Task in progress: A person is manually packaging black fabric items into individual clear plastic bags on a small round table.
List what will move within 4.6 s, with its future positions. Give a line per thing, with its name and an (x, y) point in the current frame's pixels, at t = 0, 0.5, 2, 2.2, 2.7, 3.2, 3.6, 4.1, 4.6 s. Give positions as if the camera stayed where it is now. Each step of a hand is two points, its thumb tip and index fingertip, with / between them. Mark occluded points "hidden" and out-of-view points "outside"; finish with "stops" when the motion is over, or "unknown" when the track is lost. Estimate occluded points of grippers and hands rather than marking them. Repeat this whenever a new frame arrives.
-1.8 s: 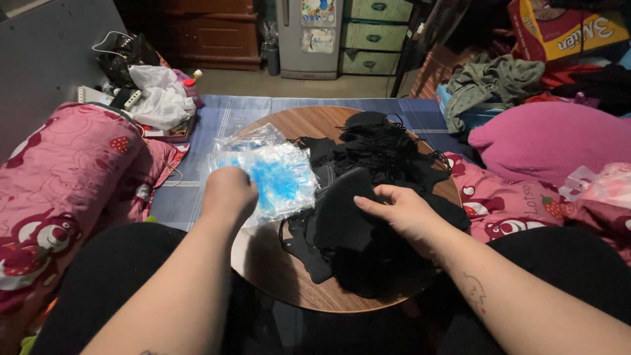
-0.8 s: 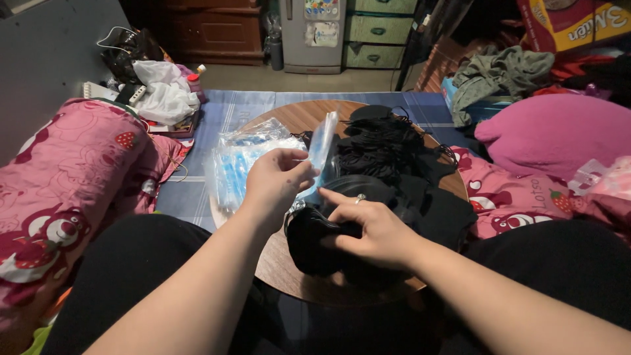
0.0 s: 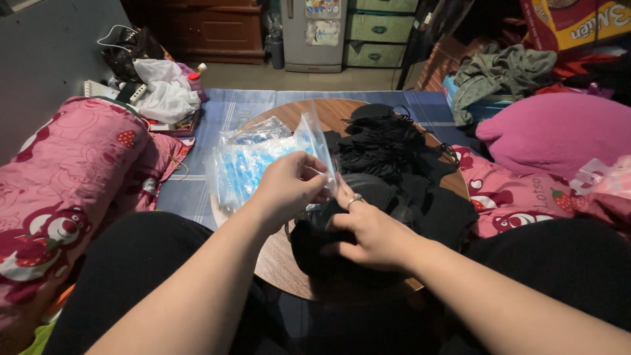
stack of black fabric masks: (317, 242) (320, 242) (351, 189) (351, 189) (354, 190) (349, 197) (334, 222) (317, 236) (315, 250)
clear plastic bag: (315, 153) (320, 150) (340, 149) (338, 147) (341, 147) (341, 150) (326, 165) (327, 185) (315, 171)
left hand: (326, 175)/(323, 169) (340, 189)/(322, 181) (263, 185)/(251, 199) (263, 179)/(254, 194) (265, 184)/(255, 192) (254, 210)/(241, 204) (344, 170)/(328, 151) (331, 168)/(333, 170) (298, 148)/(305, 152)
right hand: (333, 247)/(329, 234) (326, 245)/(327, 233) (363, 186)/(366, 181) (364, 186)/(367, 182) (365, 187)/(369, 182) (360, 197)/(361, 190) (339, 221)/(341, 209) (324, 244)/(332, 231) (332, 253)/(330, 241)

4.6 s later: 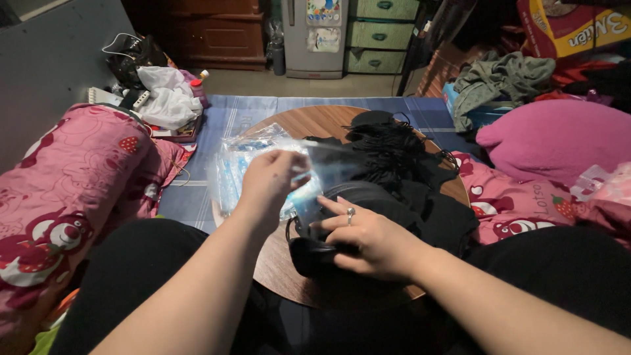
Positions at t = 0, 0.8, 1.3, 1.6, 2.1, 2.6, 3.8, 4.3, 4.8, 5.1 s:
stack of black fabric masks: (315, 256) (329, 229) (328, 231) (328, 231) (330, 234) (328, 233) (368, 219) (368, 206) (371, 207) (361, 188)
clear plastic bag: (315, 177) (338, 182) (337, 181) (340, 182) (340, 183) (347, 174) (345, 180) (353, 183) (353, 184) (361, 178)
left hand: (299, 155)/(306, 159) (326, 170)/(332, 167) (329, 175)/(338, 175) (336, 174)/(346, 178) (336, 185)/(337, 172) (319, 171)/(328, 170) (339, 184)/(346, 167) (344, 188)/(347, 169) (370, 204)/(378, 181) (402, 225)/(415, 205)
right hand: (333, 259)/(331, 247) (348, 228)/(345, 214) (345, 229)/(341, 214) (344, 232)/(344, 216) (344, 230)/(343, 218) (342, 232)/(341, 222) (366, 188)/(363, 201) (368, 179)/(370, 187) (368, 183)/(368, 181) (375, 184)/(376, 179)

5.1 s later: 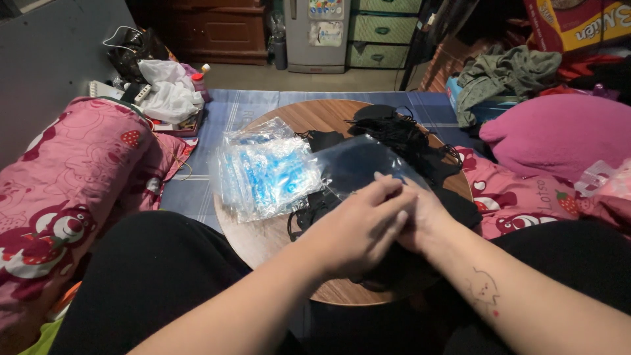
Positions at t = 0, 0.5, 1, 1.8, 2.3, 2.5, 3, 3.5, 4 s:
stack of black fabric masks: (363, 182) (383, 197) (361, 196) (342, 177) (344, 173) (362, 169) (365, 196) (331, 165) (356, 168)
clear plastic bag: (363, 173) (385, 187) (368, 196) (353, 174) (351, 163) (368, 164) (362, 186) (331, 165) (356, 165)
left hand: (404, 219)/(417, 199) (376, 186)/(372, 166) (341, 172)/(333, 183) (331, 159)/(324, 163) (338, 159)/(338, 164) (333, 153)/(338, 161) (371, 191)/(359, 195) (315, 143)/(323, 157) (315, 144)/(324, 167)
right hand: (377, 178)/(378, 174) (385, 176)/(386, 169) (356, 184)/(361, 180) (392, 151)/(383, 172) (380, 156)/(378, 172) (381, 152)/(386, 153) (377, 160)/(377, 160) (379, 160)/(367, 185) (377, 174)/(370, 170)

